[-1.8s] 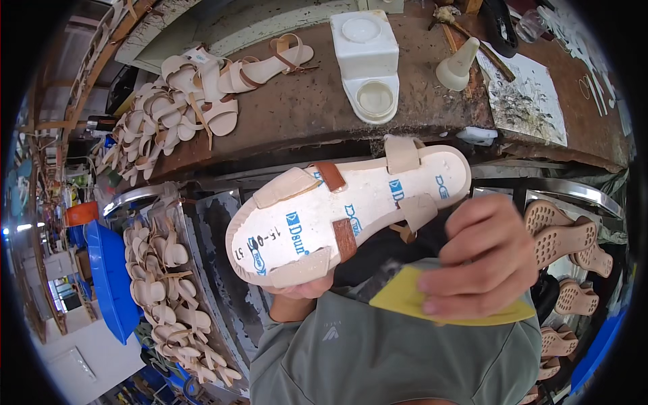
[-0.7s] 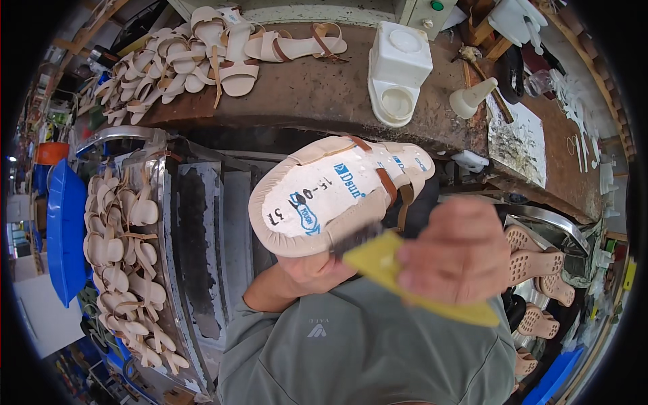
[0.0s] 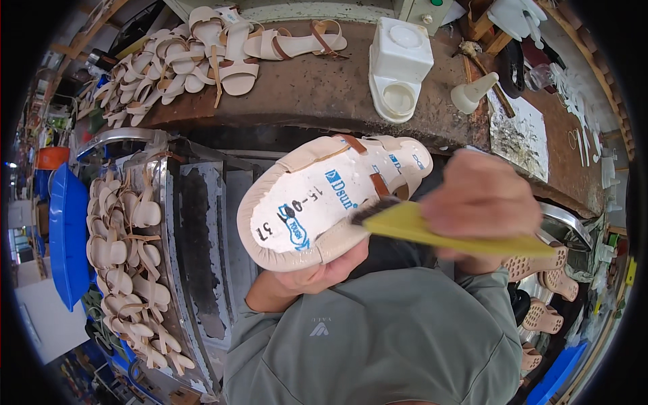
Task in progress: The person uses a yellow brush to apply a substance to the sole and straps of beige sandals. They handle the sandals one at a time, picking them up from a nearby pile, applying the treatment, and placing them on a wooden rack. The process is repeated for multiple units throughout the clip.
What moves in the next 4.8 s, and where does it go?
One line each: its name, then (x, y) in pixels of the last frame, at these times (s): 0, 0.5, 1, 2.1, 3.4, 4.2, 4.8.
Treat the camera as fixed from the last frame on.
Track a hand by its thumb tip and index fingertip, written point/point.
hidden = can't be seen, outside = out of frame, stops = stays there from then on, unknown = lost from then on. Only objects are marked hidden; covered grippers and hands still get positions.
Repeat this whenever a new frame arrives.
yellow brush: (446, 231) (450, 262) (531, 211) (385, 176) (424, 103) (434, 168) (441, 214)
beige sandal with blue-printed sole: (332, 194) (333, 187) (317, 174) (298, 116) (351, 102) (360, 121) (354, 126)
left hand: (361, 242)/(359, 188) (347, 214)/(348, 192) (319, 206)/(295, 178) (316, 173)/(329, 144) (345, 138)/(354, 165) (365, 191)/(361, 206) (351, 202)/(358, 216)
right hand: (438, 271)/(434, 246) (446, 276)/(443, 240) (555, 209)/(540, 208) (367, 163)/(359, 171) (416, 107)/(417, 97) (420, 179)/(429, 157) (424, 224)/(435, 199)

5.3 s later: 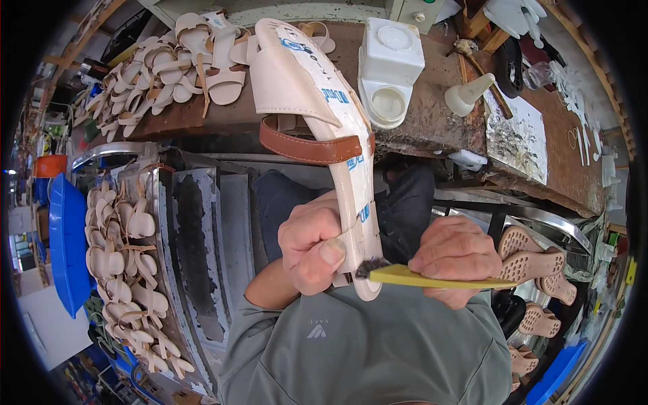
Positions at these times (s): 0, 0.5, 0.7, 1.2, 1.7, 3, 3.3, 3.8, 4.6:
yellow brush: (430, 278) (445, 278) (443, 232) (442, 202) (434, 190) (447, 140) (461, 194) (447, 128) hidden
beige sandal with blue-printed sole: (334, 152) (332, 159) (337, 167) (333, 168) (324, 163) (320, 203) (285, 177) outside hidden
left hand: (336, 242)/(340, 252) (342, 253)/(342, 258) (348, 262)/(344, 268) (351, 266)/(340, 273) (339, 260)/(334, 269) (257, 271)/(275, 278) (243, 241)/(281, 224) (267, 104)/(270, 82) unknown
right hand: (422, 281)/(430, 268) (429, 284)/(433, 267) (428, 240)/(436, 220) (427, 207)/(435, 185) (423, 201)/(425, 177) (421, 154)/(409, 130) (453, 163)/(420, 168) (415, 131)/(407, 141) unknown

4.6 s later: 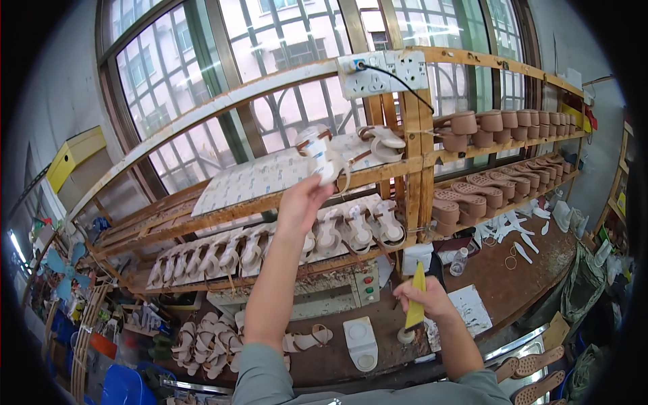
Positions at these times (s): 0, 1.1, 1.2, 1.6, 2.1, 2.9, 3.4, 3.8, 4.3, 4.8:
yellow brush: (416, 299) (395, 327) (391, 333) (384, 365) (379, 379) (351, 387) (351, 385) (373, 397) outside outside
beige sandal with plain white sole: (307, 339) (307, 339) (307, 339) (303, 345) (316, 384) outside outside outside stops
left hand: (316, 179)/(322, 176) (330, 382)/(328, 378) (307, 390)/(305, 388) (323, 340)/(318, 334) (310, 371)/(310, 365) outside outside outside/(354, 401) stops
right hand: (405, 289)/(398, 295) (399, 317)/(391, 318) (394, 327)/(386, 328) (391, 363)/(384, 363) (379, 382)/(374, 371) (347, 391)/(345, 382) (348, 387)/(346, 378) (373, 398)/(368, 393) outside outside/(370, 404)

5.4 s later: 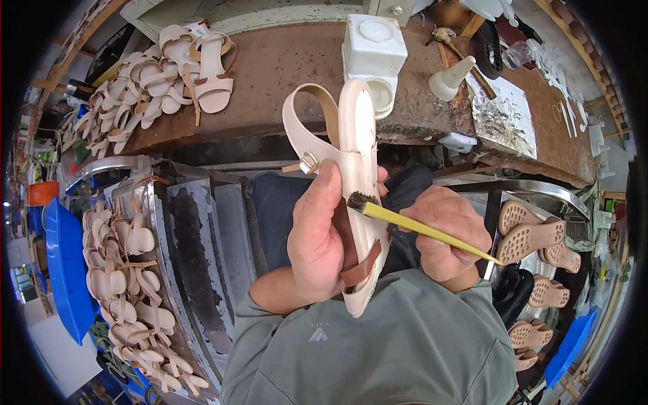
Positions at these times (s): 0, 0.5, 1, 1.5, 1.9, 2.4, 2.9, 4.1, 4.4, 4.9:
yellow brush: (422, 229) (429, 253) (436, 275) (461, 266) (464, 221) (432, 235) (447, 236) (469, 170) (473, 199) (423, 173)
beige sandal with plain white sole: (358, 197) (362, 196) (370, 204) (377, 204) (377, 202) (377, 200) (375, 200) (369, 211) (312, 174) (297, 150)
left hand: (312, 166)/(372, 158) (319, 166)/(364, 140) (328, 170)/(375, 159) (336, 173)/(374, 157) (345, 180)/(375, 149) (327, 172)/(372, 154) (340, 175)/(371, 146) (313, 186)/(364, 155) (259, 155)/(300, 113) (320, 206)/(328, 162)
right hand: (407, 238)/(420, 217) (411, 263)/(424, 243) (428, 286)/(435, 267) (448, 271)/(450, 253) (451, 230)/(455, 211) (405, 241)/(430, 223) (432, 248)/(442, 226) (449, 189)/(447, 166) (475, 204)/(469, 193) (406, 162)/(396, 174)

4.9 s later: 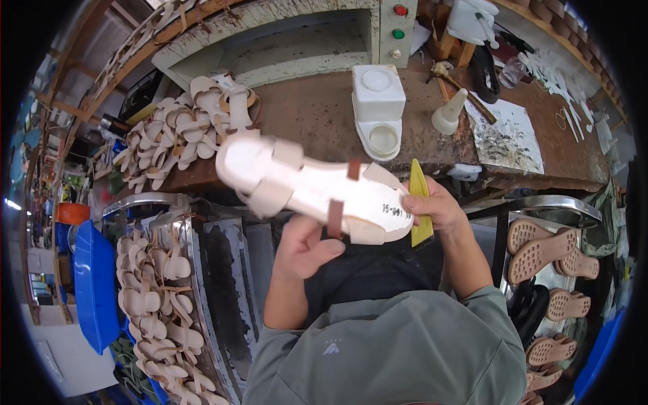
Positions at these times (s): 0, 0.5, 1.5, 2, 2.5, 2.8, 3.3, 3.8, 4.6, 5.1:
yellow brush: (420, 205) (428, 138) (383, 145) (424, 226) (432, 244) (438, 202) (432, 223) (411, 308) (441, 233) (440, 289)
beige sandal with plain white sole: (316, 192) (306, 190) (302, 212) (296, 231) (295, 235) (305, 214) (301, 221) (292, 221) (335, 216) (340, 238)
left hand: (333, 235)/(338, 202) (340, 211)/(345, 201) (352, 230)/(353, 215) (356, 242)/(358, 225) (349, 258)/(348, 236) (359, 262)/(354, 238) (362, 277)/(356, 250) (329, 259)/(323, 236) (329, 252)/(344, 232) (336, 281)/(354, 247)
right hand: (404, 197)/(398, 208) (419, 138)/(416, 135) (374, 151)/(369, 148) (419, 247)/(411, 227) (424, 262)/(421, 234) (443, 203)/(434, 192) (433, 237)/(429, 216) (410, 287)/(411, 288) (444, 240)/(435, 227) (433, 303)/(429, 285)

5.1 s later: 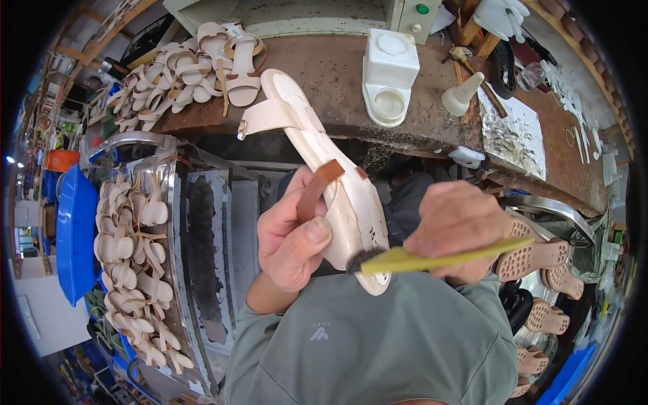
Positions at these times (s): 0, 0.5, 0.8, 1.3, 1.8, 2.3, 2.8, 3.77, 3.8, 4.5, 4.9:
yellow brush: (438, 258) (443, 281) (439, 258) (448, 134) (401, 142) (433, 121) (408, 114) (411, 236) (417, 227) (438, 271) (425, 221)
beige sandal with plain white sole: (329, 180) (340, 192) (301, 173) (302, 157) (296, 178) (305, 154) (341, 152) (345, 155) (348, 157) (348, 174) (340, 177)
left hand: (317, 230)/(343, 195) (313, 244)/(336, 170) (295, 221)/(296, 155) (247, 189)/(298, 154) (268, 165)/(280, 145) (294, 183)/(290, 165) (341, 169)/(347, 153) (372, 198)/(377, 146) (372, 200)/(379, 148) (354, 209)/(349, 171) (339, 205)/(331, 171)
right hand: (428, 274)/(426, 251) (427, 271)/(430, 259) (414, 270)/(422, 254) (459, 102)/(442, 117) (388, 118)/(382, 136) (441, 107)/(424, 113) (400, 114)/(399, 113) (408, 212)/(408, 196) (410, 214)/(411, 198) (417, 261)/(421, 243) (424, 241)/(426, 218)

